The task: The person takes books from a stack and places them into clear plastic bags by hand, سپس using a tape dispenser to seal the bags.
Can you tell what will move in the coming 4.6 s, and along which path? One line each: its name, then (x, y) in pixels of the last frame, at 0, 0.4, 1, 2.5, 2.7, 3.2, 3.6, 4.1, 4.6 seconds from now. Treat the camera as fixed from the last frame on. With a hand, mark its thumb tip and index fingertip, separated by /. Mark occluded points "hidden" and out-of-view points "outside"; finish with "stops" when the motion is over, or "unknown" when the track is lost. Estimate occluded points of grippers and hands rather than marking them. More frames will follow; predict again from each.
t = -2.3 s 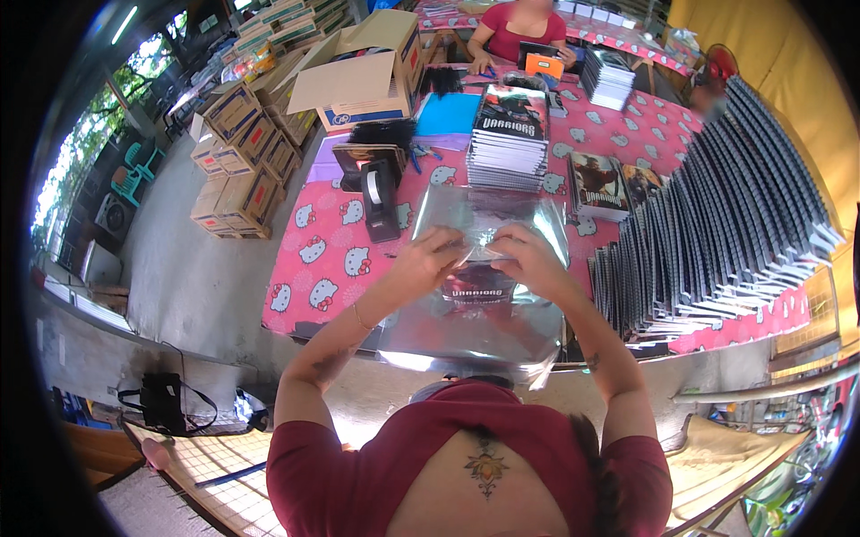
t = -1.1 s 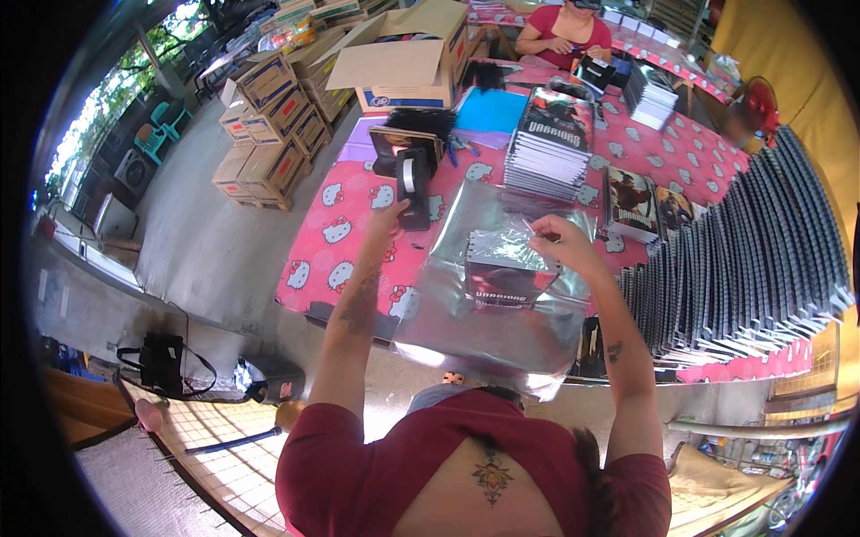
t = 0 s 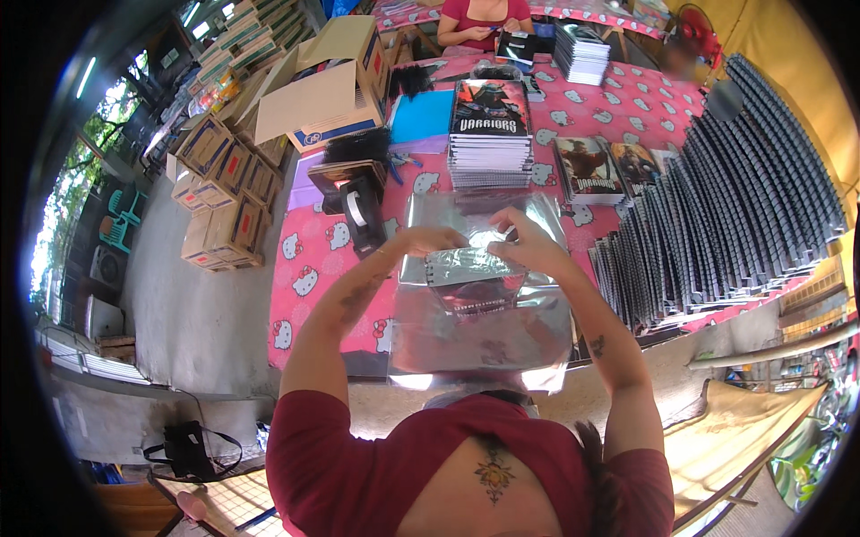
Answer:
plastic-wrapped bundle of Warriors notebooks: (476, 277) (489, 291) (490, 296) (467, 309) (481, 307) (506, 305) (495, 304) (485, 311) (492, 294)
left hand: (468, 248)/(470, 249) (498, 287)/(483, 242) (456, 287)/(435, 248) (435, 261)/(441, 255) (490, 262)/(496, 259) (494, 285)/(496, 237) (455, 262)/(456, 246) (467, 293)/(470, 272) (478, 277)/(467, 246)
right hand: (490, 249)/(495, 224) (458, 343)/(445, 329) (515, 275)/(514, 247) (549, 271)/(562, 237) (516, 319)/(500, 287) (506, 240)/(512, 211) (491, 247)/(485, 196) (507, 302)/(498, 257) (503, 272)/(506, 242)

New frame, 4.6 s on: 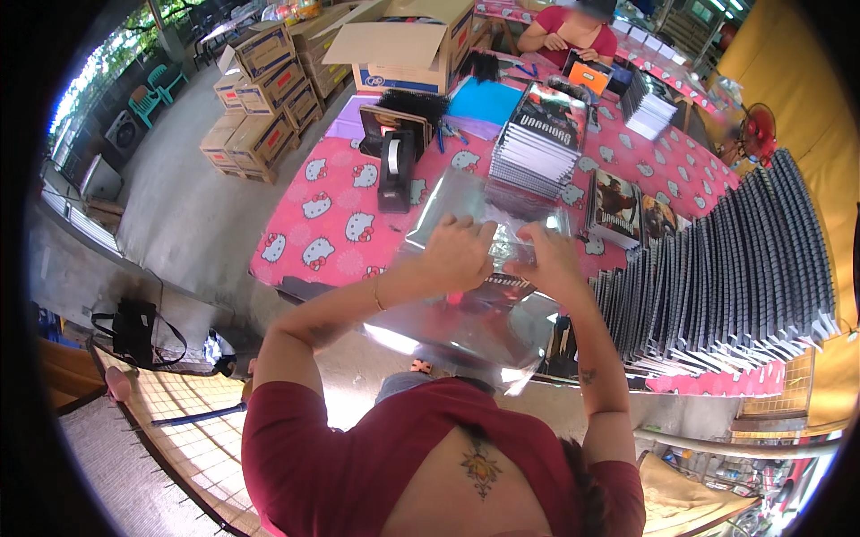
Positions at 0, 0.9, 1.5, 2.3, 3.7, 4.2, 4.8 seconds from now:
plastic-wrapped bundle of Warriors notebooks: (500, 268) (491, 268) (494, 267) (420, 242) (308, 174) stops
bundle of black spiral notebooks: hidden hidden hidden hidden (806, 251) (815, 256) (821, 241)
left hand: (484, 257)/(484, 225) (384, 186)/(386, 189) (497, 229)/(495, 219) (392, 244)/(383, 225) (777, 247)/(827, 212) (770, 240)/(815, 219) (786, 255)/(823, 201)
right hand: (509, 261)/(522, 235) (516, 249)/(516, 234) (514, 249)/(518, 235) (473, 223)/(487, 195) (806, 320)/(817, 301) (821, 301)/(832, 283) (825, 266)/(857, 245)

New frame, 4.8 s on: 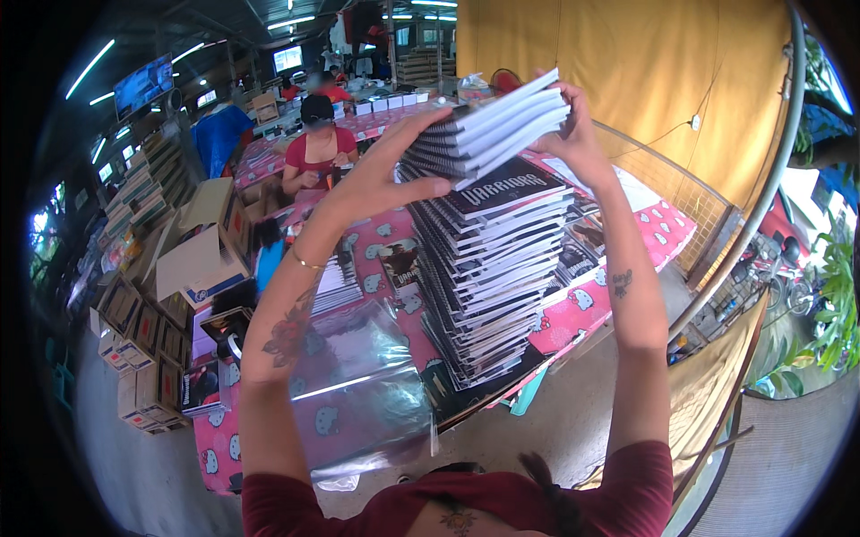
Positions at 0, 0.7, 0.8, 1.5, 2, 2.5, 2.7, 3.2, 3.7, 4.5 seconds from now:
bundle of black spiral notebooks: (486, 132) (253, 259) (224, 320) (230, 432) (217, 434) (227, 429) (233, 412) (350, 380) stops
left hand: (445, 185)/(445, 114) (171, 264)/(166, 228) (200, 349)/(182, 313) (235, 450)/(212, 435) (241, 432)/(195, 400) (234, 441)/(206, 416) (227, 422)/(213, 410) (333, 378)/(323, 396) (317, 383)/(308, 395) (329, 460)/(326, 453)
right hand: (525, 137)/(545, 82) (237, 232)/(268, 127) (229, 332)/(238, 256) (235, 437)/(231, 392) (245, 441)/(241, 401) (235, 441)/(230, 403) (260, 408)/(267, 372) (380, 365)/(385, 371) (382, 374)/(392, 376) (401, 436)/(398, 429)

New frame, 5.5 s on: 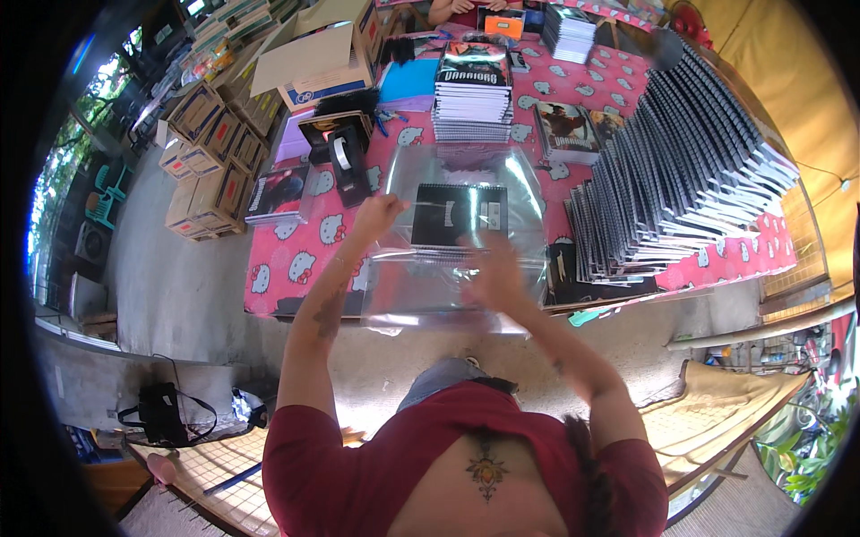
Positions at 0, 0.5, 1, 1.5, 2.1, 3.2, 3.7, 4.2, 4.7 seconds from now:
clear plastic wrapping sheet: (460, 231) (466, 218) (469, 218) (470, 208) (463, 218) (459, 219) (465, 218) (464, 221) (466, 226)
left hand: (405, 203)/(393, 210) (460, 164)/(457, 167) (462, 168)/(460, 163) (466, 148)/(467, 139) (459, 204)/(465, 197) (464, 240)/(468, 220) (464, 236)/(466, 220) (460, 241)/(461, 223) (469, 193)/(472, 176)
right hand: (474, 261)/(475, 236) (434, 277)/(438, 246) (435, 276)/(437, 246) (437, 277)/(437, 246) (433, 276)/(437, 244) (423, 181)/(422, 170) (482, 218)/(474, 191) (474, 265)/(477, 233) (473, 267)/(476, 236)

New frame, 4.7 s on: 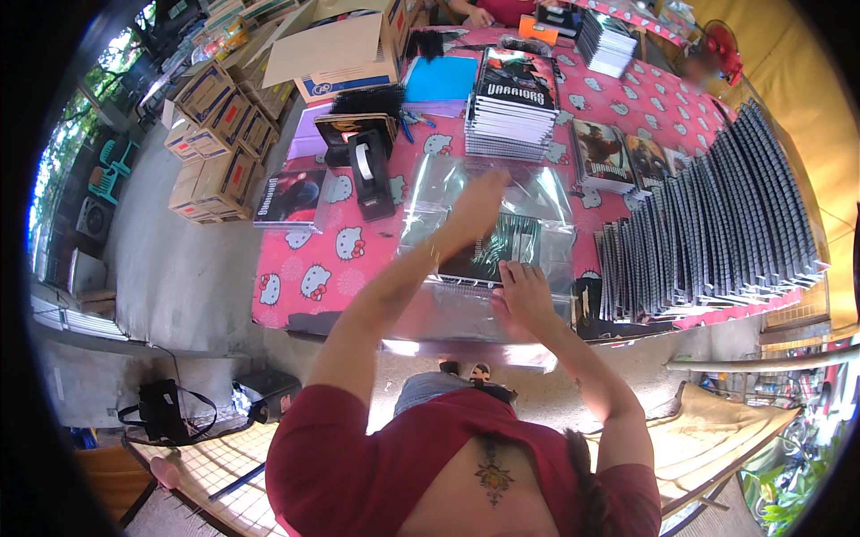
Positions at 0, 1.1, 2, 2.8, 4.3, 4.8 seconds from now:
bundle of black spiral notebooks: (490, 250) (490, 250) (487, 246) (479, 234) (472, 243) (471, 245)
clear plastic wrapping sheet: (490, 247) (491, 245) (488, 245) (478, 225) stops
left hand: (501, 218)/(505, 199) (389, 226)/(392, 228) (510, 296)/(508, 277) (435, 239)/(420, 196) (481, 201)/(493, 197) (485, 208)/(499, 190)
right hand: (497, 296)/(504, 265) (501, 291)/(506, 265) (500, 215)/(509, 216) (508, 241)/(523, 191) (508, 261)/(494, 221) (501, 262)/(484, 226)

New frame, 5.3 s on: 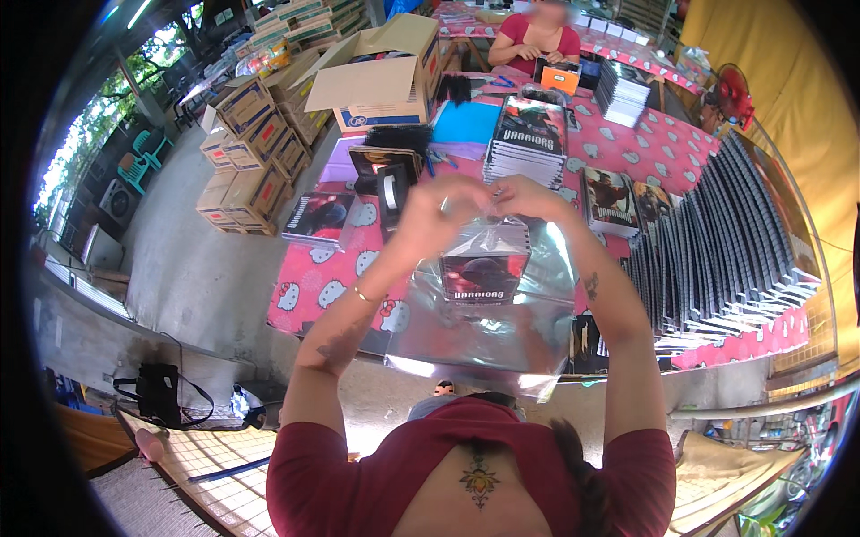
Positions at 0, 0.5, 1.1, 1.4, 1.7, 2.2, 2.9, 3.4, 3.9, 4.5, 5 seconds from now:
left hand: (478, 206)/(484, 202) (487, 217)/(480, 210) (476, 205)/(475, 202) (476, 211)/(476, 209) (474, 200)/(472, 193) (469, 231)/(472, 204) (472, 224)/(478, 221) (466, 265)/(470, 235) (473, 245)/(467, 216) (412, 196)/(402, 192) (384, 247)/(389, 248)
right hand: (494, 211)/(486, 202) (499, 213)/(498, 210) (496, 218)/(494, 202) (505, 205)/(502, 196) (494, 195)/(495, 195) (481, 188)/(478, 174) (484, 204)/(480, 192) (495, 264)/(490, 234) (496, 239)/(502, 214) (497, 237)/(497, 227) (494, 238)/(493, 229)

